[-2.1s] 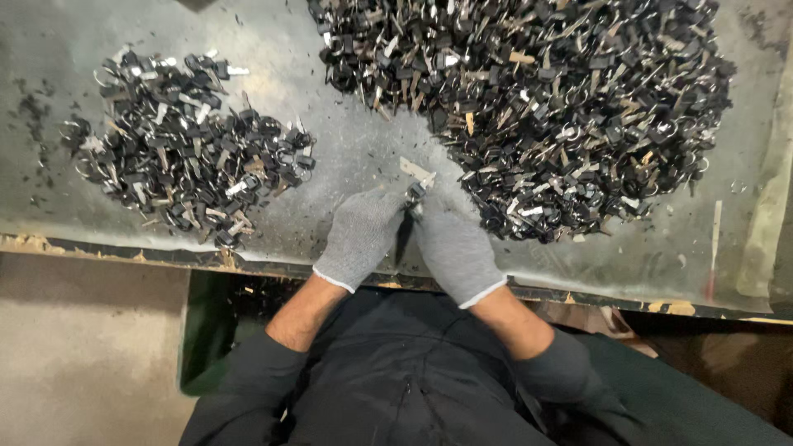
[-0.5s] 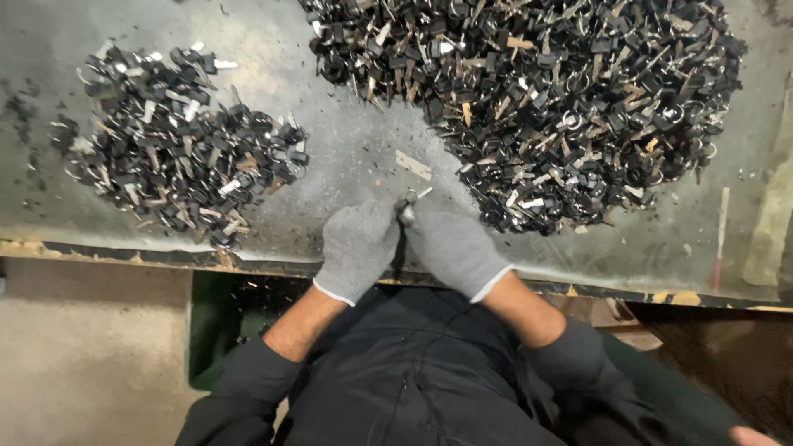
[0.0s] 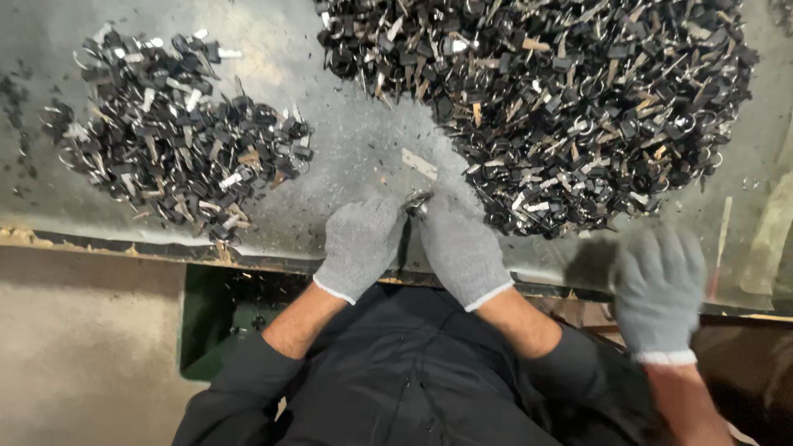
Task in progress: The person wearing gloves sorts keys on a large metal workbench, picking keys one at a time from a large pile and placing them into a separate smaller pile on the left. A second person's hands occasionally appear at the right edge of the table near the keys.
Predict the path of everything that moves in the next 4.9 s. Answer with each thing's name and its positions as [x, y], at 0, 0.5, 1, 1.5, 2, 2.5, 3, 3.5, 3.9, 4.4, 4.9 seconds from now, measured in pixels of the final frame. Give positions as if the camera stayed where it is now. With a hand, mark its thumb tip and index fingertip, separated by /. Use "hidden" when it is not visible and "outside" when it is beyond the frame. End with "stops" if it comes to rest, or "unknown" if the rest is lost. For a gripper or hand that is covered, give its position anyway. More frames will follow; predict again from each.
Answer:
black-headed keys on a ring: [415, 202] [401, 198] [410, 183] [408, 182] [409, 186] [413, 183] [414, 194] [402, 193] [409, 191] [423, 197] [262, 141]
small metal trimming tool: [421, 211] [409, 232] [423, 213] [412, 199] [418, 199] [419, 203] [420, 207] [419, 219] [420, 205] [424, 205] [430, 205]
left hand: [398, 218]/[393, 216] [407, 203]/[411, 173] [399, 206]/[396, 175] [391, 208]/[394, 191] [392, 205]/[397, 190] [390, 214]/[406, 185] [397, 210]/[390, 208] [394, 210]/[390, 202] [399, 221]/[395, 215] [401, 213]/[394, 210] [366, 132]/[367, 127]
right hand: [431, 214]/[447, 200] [411, 250]/[424, 215] [423, 227]/[438, 204] [415, 215]/[428, 204] [420, 212]/[431, 194] [422, 212]/[431, 209] [426, 228]/[439, 202] [422, 234]/[433, 220] [411, 230]/[421, 226] [423, 218]/[442, 197] [423, 222]/[437, 196]

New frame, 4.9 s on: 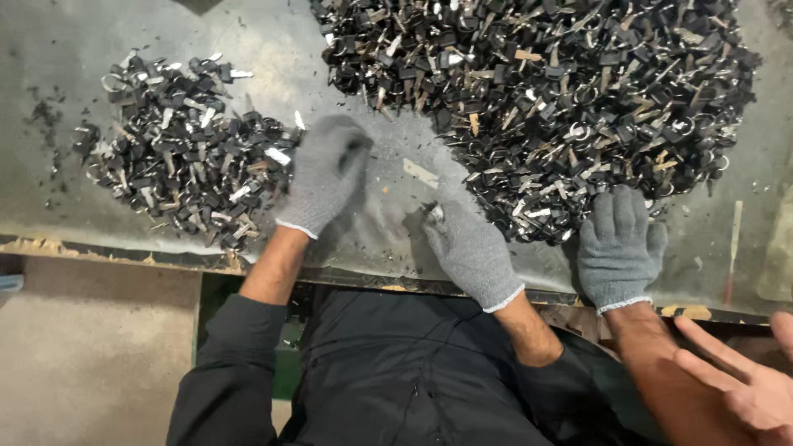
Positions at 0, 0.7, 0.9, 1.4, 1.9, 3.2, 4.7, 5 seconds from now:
black-headed keys on a ring: hidden hidden [442, 196] [423, 187] [424, 188] [419, 206] [414, 189] [413, 189]
small metal trimming tool: [435, 213] [426, 218] [444, 206] [435, 202] [425, 207] [419, 219] [417, 210] [419, 203]
left hand: [370, 143]/[372, 138] [368, 97]/[372, 81] [425, 205]/[422, 187] [409, 207]/[398, 187] [403, 213]/[408, 196] [403, 226]/[398, 224] [403, 215]/[399, 205] [401, 212]/[400, 203]
right hand: [428, 230]/[441, 204] [421, 235]/[431, 215] [451, 227]/[454, 210] [430, 224]/[431, 212] [425, 223]/[438, 211] [434, 227]/[444, 223] [431, 228]/[436, 221] [434, 220]/[435, 204]

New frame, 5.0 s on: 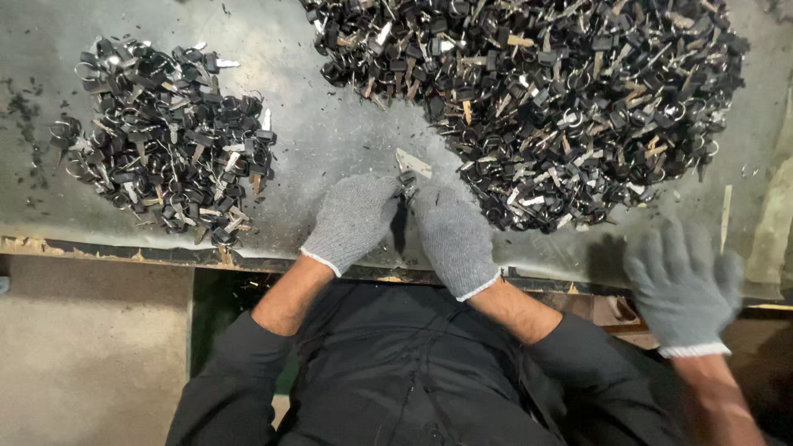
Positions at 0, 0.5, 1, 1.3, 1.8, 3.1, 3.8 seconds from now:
black-headed keys on a ring: [406, 181] [400, 189] [411, 184] [413, 178] [413, 181] [409, 196] [281, 145]
left hand: [394, 204]/[393, 195] [391, 203]/[394, 180] [393, 209]/[400, 193] [395, 207]/[400, 189] [397, 209]/[402, 183] [394, 220]/[392, 217] [354, 58]/[347, 41]
right hand: [428, 211]/[429, 195] [422, 213]/[429, 182] [423, 206]/[430, 203] [422, 211]/[426, 175] [413, 215]/[425, 194] [418, 219]/[435, 203] [412, 216]/[427, 187]

